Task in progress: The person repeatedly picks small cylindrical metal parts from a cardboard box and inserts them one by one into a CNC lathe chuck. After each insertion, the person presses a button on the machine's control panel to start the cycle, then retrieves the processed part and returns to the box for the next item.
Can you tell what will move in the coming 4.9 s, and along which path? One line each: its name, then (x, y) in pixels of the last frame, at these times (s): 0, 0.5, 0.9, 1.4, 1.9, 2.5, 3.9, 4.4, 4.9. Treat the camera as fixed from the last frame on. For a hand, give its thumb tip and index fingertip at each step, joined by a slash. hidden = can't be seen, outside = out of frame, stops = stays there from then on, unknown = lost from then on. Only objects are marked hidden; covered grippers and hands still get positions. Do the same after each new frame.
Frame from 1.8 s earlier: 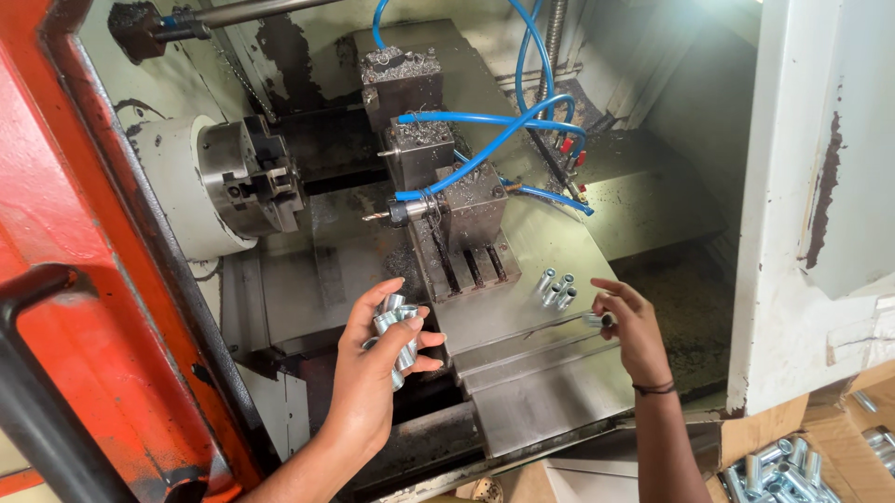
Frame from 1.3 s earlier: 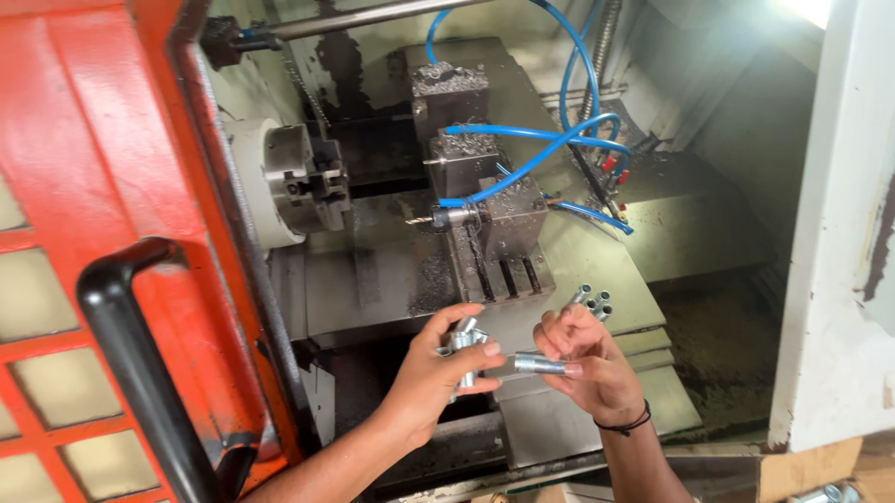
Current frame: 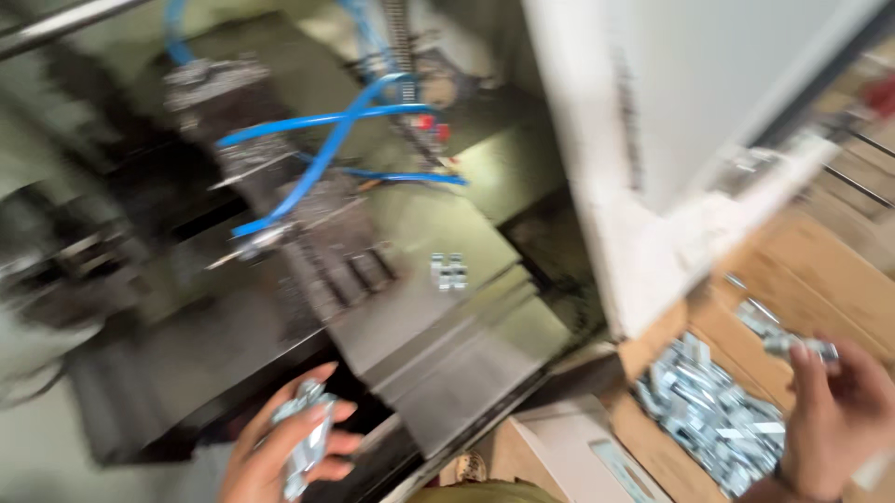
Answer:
first handful of silver metal sleeves: (303, 430) (396, 381) (424, 385) (287, 388) (272, 336) (265, 348) (315, 350) (294, 344) (302, 417)
silver metal sleeve: hidden hidden hidden (321, 384) (213, 280) (140, 214) (131, 214) (129, 213) (126, 234)
left hand: (312, 405)/(318, 383) (411, 366)/(408, 348) (441, 378)/(439, 349) (295, 370)/(284, 355) (275, 354)/(245, 321) (275, 373)/(234, 324) (324, 373)/(288, 322) (304, 370)/(270, 319) (342, 420)/(309, 379)
right hand: (797, 356)/(813, 355) (842, 359)/(858, 350) (467, 420)/(452, 355) (355, 348)/(354, 331) (222, 276)/(226, 269) (176, 208)/(166, 196) (165, 212)/(158, 206) (156, 208)/(145, 192) (409, 370)/(410, 377)

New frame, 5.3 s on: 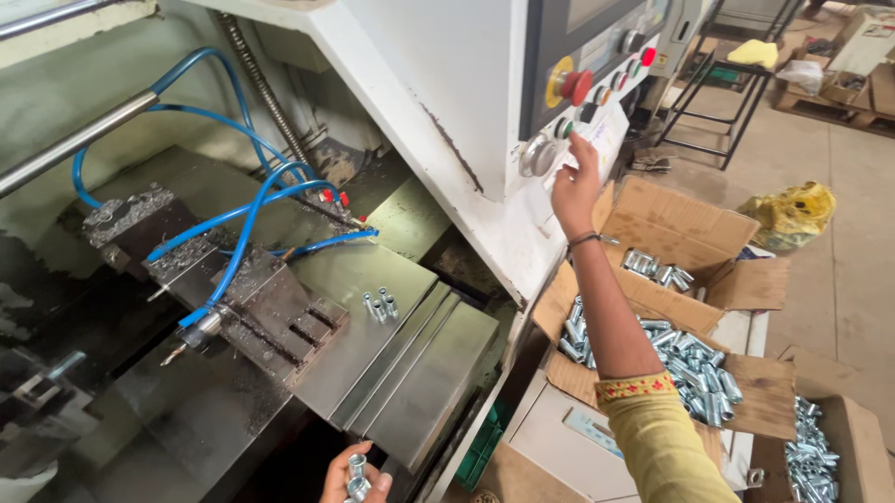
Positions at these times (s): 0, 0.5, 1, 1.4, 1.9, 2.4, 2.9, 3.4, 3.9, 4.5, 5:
first handful of silver metal sleeves: (358, 478) (453, 496) (537, 458) (569, 436) (538, 426) (487, 453) outside outside outside (275, 369) (243, 393)
silver metal sleeve: hidden hidden (539, 437) (579, 408) (609, 405) (540, 398) (449, 443) (393, 484) (433, 467) (247, 377) (127, 320)
left hand: (388, 473)/(366, 448) (463, 484)/(461, 461) (520, 426)/(539, 411) (569, 409)/(572, 386) (538, 387)/(541, 384) (514, 428)/(510, 420) (429, 497)/(423, 487) outside outside/(371, 500) (293, 360)/(263, 384) (258, 386)/(232, 410)
right hand: (564, 173)/(567, 132) (592, 367)/(574, 341) (568, 464)/(558, 433) (587, 433)/(585, 402) (609, 418)/(609, 392) (538, 416)/(532, 389) (457, 459)/(438, 434) (402, 498)/(380, 474) (435, 483)/(431, 456) (282, 392)/(267, 397) (127, 311)/(122, 317)

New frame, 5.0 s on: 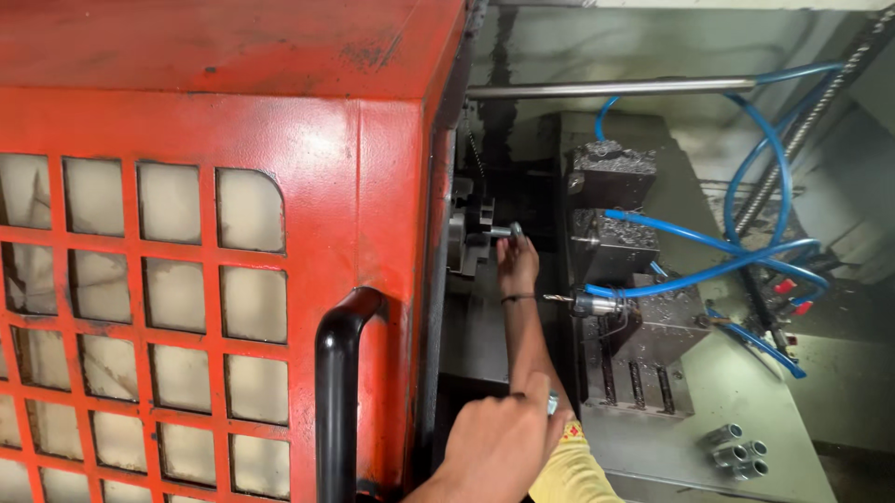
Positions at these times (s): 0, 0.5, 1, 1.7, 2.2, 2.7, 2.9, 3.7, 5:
first handful of silver metal sleeves: (551, 404) (556, 420) (557, 419) (556, 419) (557, 422) (560, 426) (560, 426) (558, 427) (543, 417)
silver metal sleeve: (516, 231) (504, 236) (501, 235) (501, 236) (501, 234) (501, 235) (501, 235) (500, 236) (499, 281)
left hand: (566, 415)/(531, 402) (569, 433)/(534, 420) (567, 433)/(535, 420) (569, 435)/(536, 423) (570, 436)/(535, 424) (572, 439)/(537, 429) (571, 440)/(538, 427) (569, 440)/(536, 428) (556, 428)/(523, 408)
right hand: (522, 225)/(516, 226) (513, 241)/(516, 231) (513, 233)/(509, 229) (509, 238)/(507, 224) (510, 234)/(510, 227) (510, 235)/(509, 229) (509, 236)/(508, 230) (509, 235)/(507, 232) (513, 286)/(507, 288)

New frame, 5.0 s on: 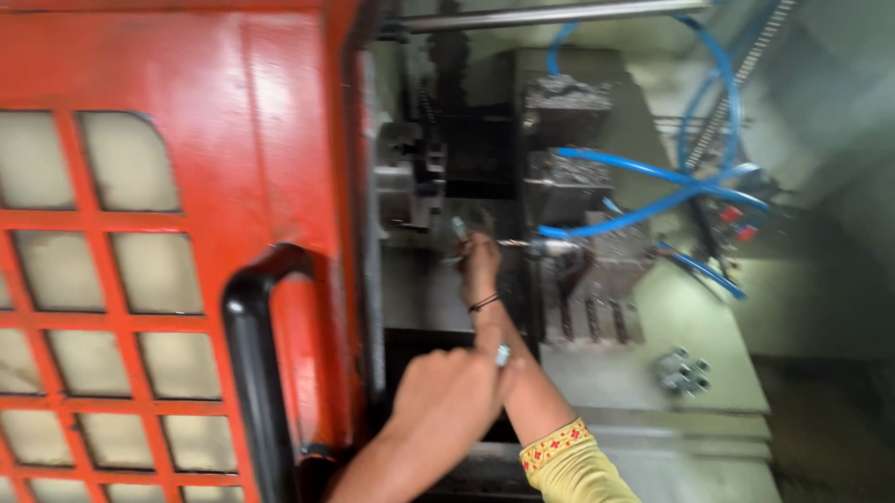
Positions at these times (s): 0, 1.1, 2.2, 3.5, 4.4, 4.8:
first handful of silver metal sleeves: (502, 355) (501, 376) hidden hidden hidden hidden
silver metal sleeve: (460, 229) (645, 367) hidden hidden hidden hidden
silver metal sleeve: hidden hidden (575, 406) (458, 179) stops
silver metal sleeve: hidden hidden (546, 405) (519, 333) (549, 361) (563, 378)
left hand: (515, 363)/(483, 349) (524, 386)/(492, 370) (560, 444)/(550, 405) (506, 395)/(510, 363) (549, 401)/(552, 385) (563, 409)/(559, 401)
right hand: (474, 233)/(468, 235) (644, 372)/(646, 363) (596, 379)/(584, 344) (475, 181)/(474, 172) (465, 175)/(461, 174) (464, 180)/(461, 174)

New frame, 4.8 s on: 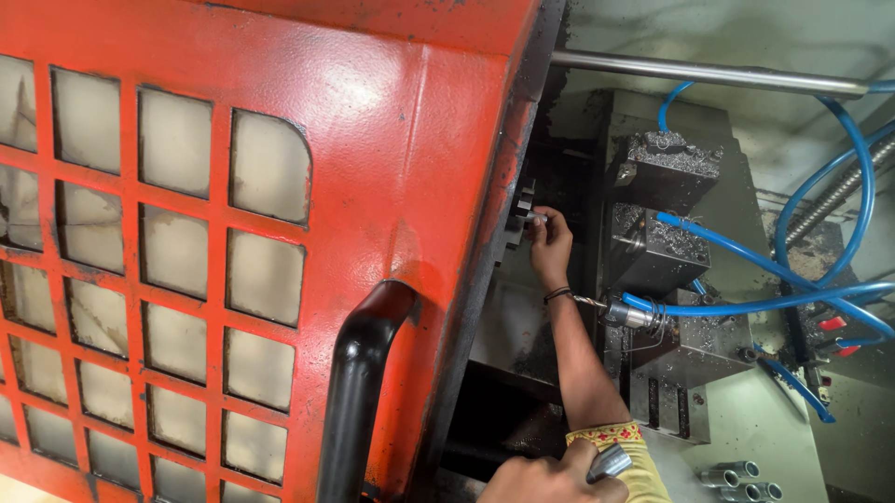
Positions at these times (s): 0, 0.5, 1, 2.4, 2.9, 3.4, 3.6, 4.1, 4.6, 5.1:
silver metal sleeve: (608, 462) (582, 409) outside outside outside outside outside outside hidden hidden
left hand: (603, 497)/(599, 486) (551, 462)/(576, 434) outside outside outside unknown
right hand: (536, 216)/(534, 209) (528, 240)/(564, 230) outside outside outside outside outside outside outside outside

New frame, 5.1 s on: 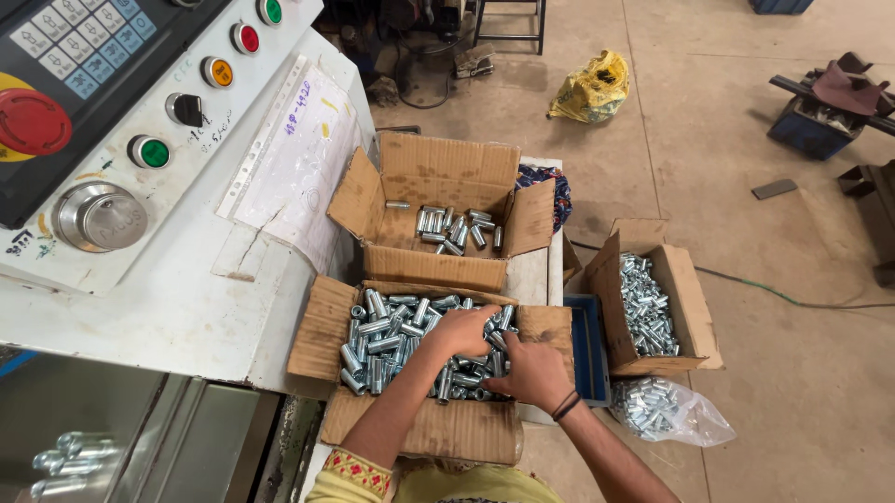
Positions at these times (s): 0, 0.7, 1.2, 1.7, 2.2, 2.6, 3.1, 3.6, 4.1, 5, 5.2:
second handful of silver metal sleeves: (494, 333) (494, 335) (480, 331) (455, 330) (445, 334) (366, 389) outside outside outside outside outside
left hand: (484, 345)/(497, 307) (475, 340)/(497, 317) (471, 332)/(472, 309) (439, 309)/(441, 302) (415, 309)/(419, 302) (332, 365)/(354, 345) outside outside outside outside outside
right hand: (484, 386)/(507, 338) (476, 372)/(502, 323) (477, 363)/(483, 326) (453, 349)/(456, 311) (445, 355)/(443, 308) (362, 415)/(341, 381) outside outside outside outside outside

